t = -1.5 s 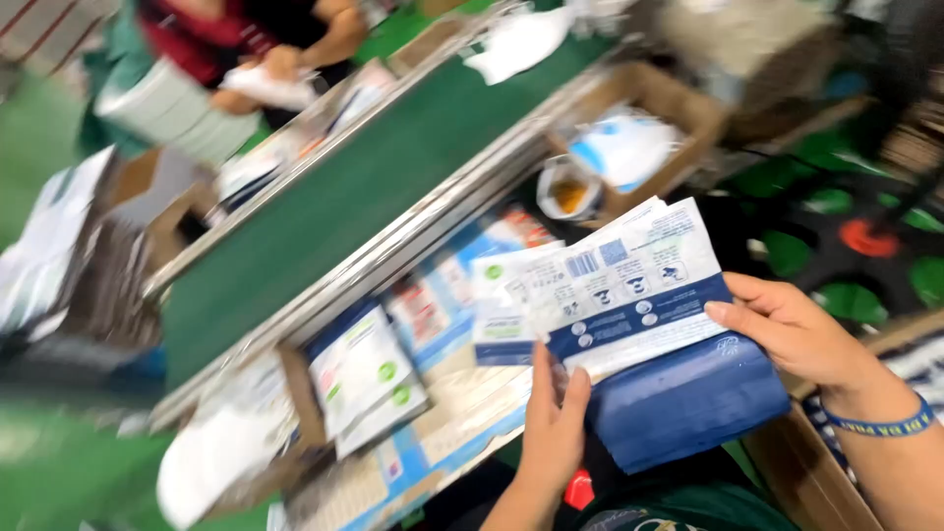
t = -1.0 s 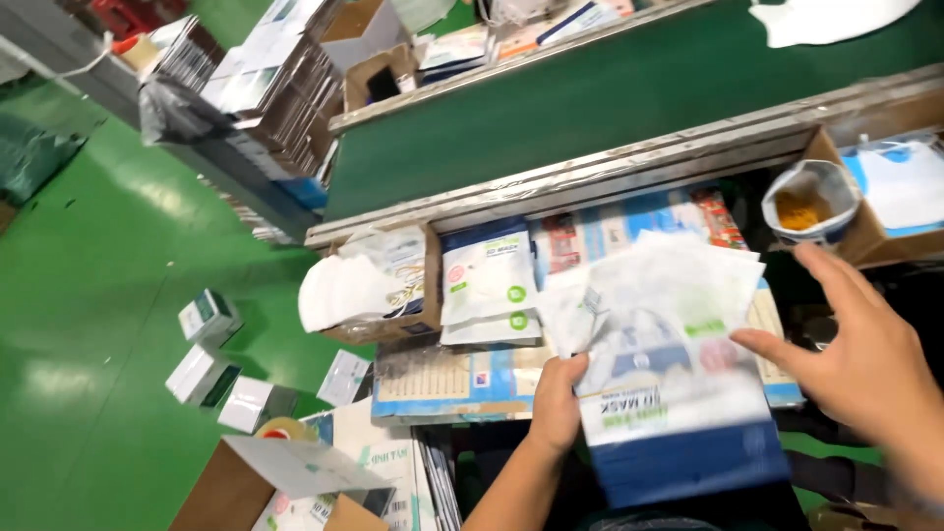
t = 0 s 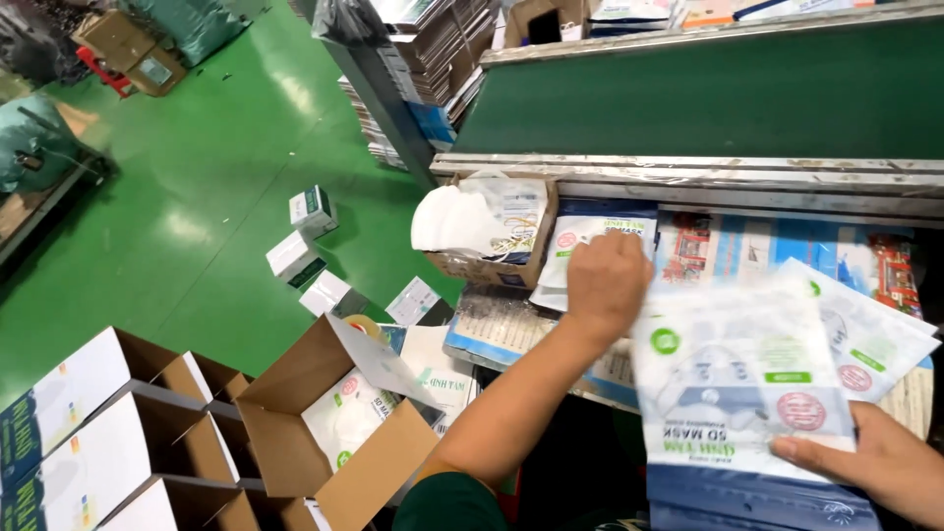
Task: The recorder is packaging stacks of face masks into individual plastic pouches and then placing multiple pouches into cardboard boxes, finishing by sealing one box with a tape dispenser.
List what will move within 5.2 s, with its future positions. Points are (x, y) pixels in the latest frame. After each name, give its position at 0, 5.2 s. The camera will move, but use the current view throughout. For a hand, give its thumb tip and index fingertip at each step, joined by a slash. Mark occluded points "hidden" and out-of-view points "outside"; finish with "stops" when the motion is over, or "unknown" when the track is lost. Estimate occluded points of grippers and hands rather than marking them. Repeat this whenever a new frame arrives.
stack of empty blue and white pouches: (745, 406) (767, 326)
left hand: (633, 252)/(627, 254) (577, 159)/(576, 162)

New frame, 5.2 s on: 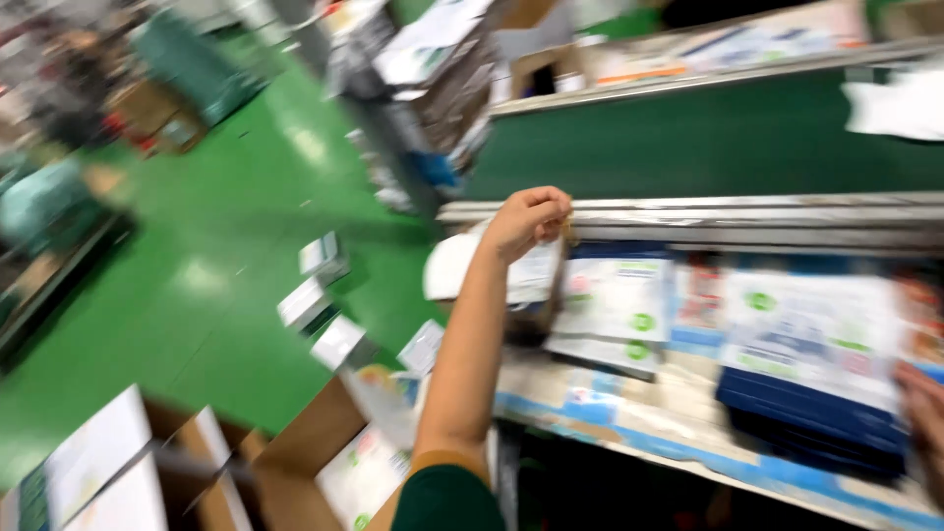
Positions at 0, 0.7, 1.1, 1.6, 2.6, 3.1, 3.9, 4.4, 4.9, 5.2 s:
stack of white face masks: (897, 106) (897, 106) (897, 106) (766, 135) hidden hidden (621, 345) (586, 394) (610, 359) (620, 377)
single white face mask: (454, 265) (454, 265) (454, 265) (454, 265) (454, 265) (454, 265) (454, 265) (454, 265) (446, 246) (447, 264)
left hand: (565, 205)/(565, 208) outside outside (700, 144)/(666, 146) unknown

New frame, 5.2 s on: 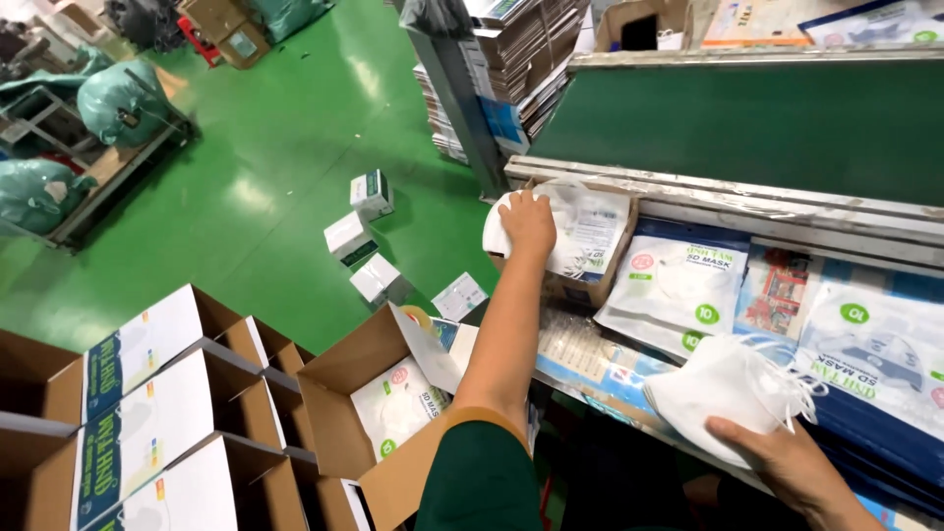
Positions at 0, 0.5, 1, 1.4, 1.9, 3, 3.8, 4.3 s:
stack of white face masks: (723, 395) (724, 373) (686, 404) (708, 393) (755, 450) (861, 418) (809, 364) hidden
single white face mask: (512, 221) (695, 327) hidden hidden hidden hidden hidden hidden
blue and white mask pouch: hidden hidden hidden hidden (914, 360) outside outside hidden
left hand: (544, 211)/(542, 202) (664, 324)/(661, 304) (656, 403)/(665, 342) (674, 406)/(667, 349) (714, 438)/(699, 406) (831, 394)/(858, 373) (820, 376)/(845, 369) outside/(786, 530)
right hand: (712, 421)/(714, 381) (725, 385)/(707, 365) (686, 426)/(689, 381) (696, 426)/(688, 401) (900, 433)/(910, 421) (935, 396)/(916, 378) (826, 411)/(843, 355) (842, 524)/(826, 496)

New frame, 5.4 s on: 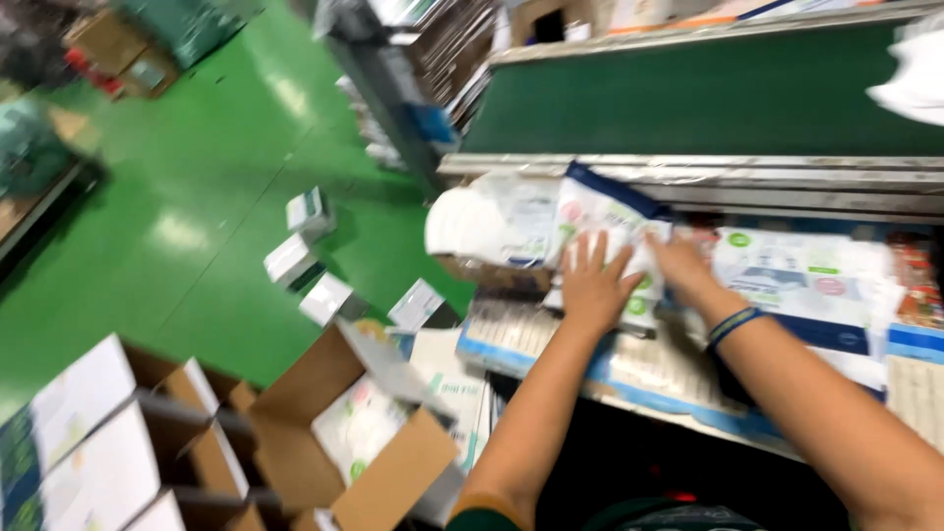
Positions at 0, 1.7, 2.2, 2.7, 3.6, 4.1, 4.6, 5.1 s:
stack of white face masks: (912, 81) (686, 126) (663, 230) (646, 309) (617, 356) (628, 363) (620, 358) (627, 362)
single white face mask: hidden (760, 67) (748, 103) hidden hidden hidden hidden hidden
left hand: (641, 276)/(633, 243) (683, 134)/(653, 85) unknown
right hand: (641, 233)/(660, 238) (791, 52)/(790, 31) (754, 95)/(743, 84) (690, 286)/(692, 279) (639, 371)/(632, 337) (633, 381)/(628, 333) (638, 386)/(641, 323) (642, 368)/(649, 339)

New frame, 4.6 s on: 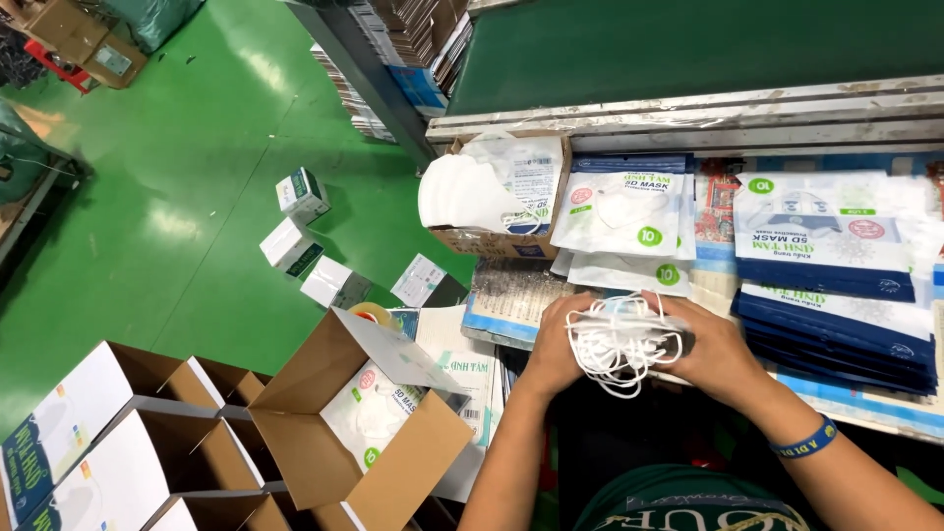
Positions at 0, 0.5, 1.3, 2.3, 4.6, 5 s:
stack of white face masks: (622, 336) (630, 337) (638, 358) (626, 367) hidden hidden
blue and white mask pouch: (823, 233) (823, 233) (823, 233) (803, 237) hidden (788, 377)
left hand: (610, 341)/(597, 305) (616, 338)/(606, 312) (624, 336)/(617, 310) (611, 354)/(599, 345) unknown
right hand: (643, 364)/(644, 295) (647, 339)/(653, 308) (648, 347)/(632, 317) (810, 312)/(799, 298) unknown

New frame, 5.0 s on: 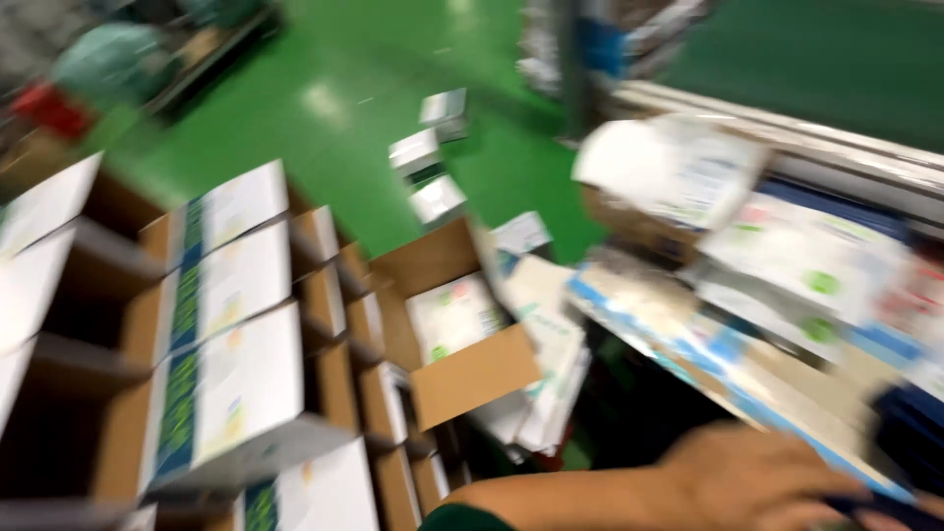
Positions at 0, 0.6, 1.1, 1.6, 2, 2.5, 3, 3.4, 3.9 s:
blue and white mask pouch: (878, 513) (831, 431) (802, 269) hidden hidden hidden hidden hidden hidden
stack of filled mask pouches: (797, 273) (797, 273) (814, 293) (764, 321) (767, 307) (649, 327) (424, 272) (457, 293) (452, 291)
white cardboard box with brown flaps: (450, 322) (450, 322) (450, 322) (450, 322) (450, 322) (450, 322) (450, 322) (450, 322) (432, 304)
left hand: (812, 518)/(830, 483) (799, 331)/(774, 283) (789, 294)/(746, 236) (706, 359)/(673, 227) (715, 331)/(718, 295) (616, 336)/(637, 280) (391, 271)/(404, 244) (445, 261)/(448, 250) (488, 305)/(472, 262)
right hand: (899, 512)/(894, 493) (924, 377)/(926, 372) (840, 255)/(836, 266) (760, 380)/(806, 295) (745, 375)/(753, 342) (708, 393)/(709, 297) (679, 398)/(658, 372) (682, 405)/(672, 384) (487, 317)/(489, 257)

